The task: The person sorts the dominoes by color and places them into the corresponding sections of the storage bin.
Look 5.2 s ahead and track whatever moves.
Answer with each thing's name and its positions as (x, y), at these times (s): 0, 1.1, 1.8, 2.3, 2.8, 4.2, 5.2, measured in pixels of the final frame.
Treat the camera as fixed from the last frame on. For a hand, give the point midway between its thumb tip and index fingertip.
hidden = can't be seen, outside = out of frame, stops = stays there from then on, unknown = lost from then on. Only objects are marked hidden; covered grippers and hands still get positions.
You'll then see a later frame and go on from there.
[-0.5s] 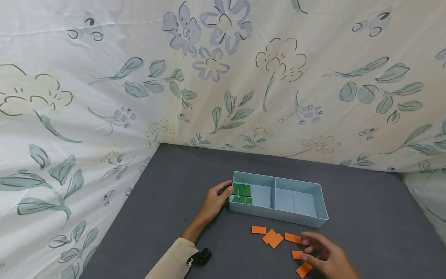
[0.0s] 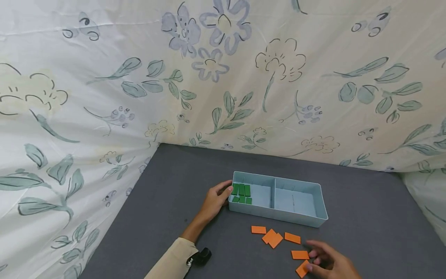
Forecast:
orange domino: (303, 269) (306, 262) (306, 248) (304, 238) (301, 222) (289, 196) (281, 196)
right hand: (307, 252) (305, 255) (308, 246) (307, 236) (305, 222) (294, 197) (284, 196)

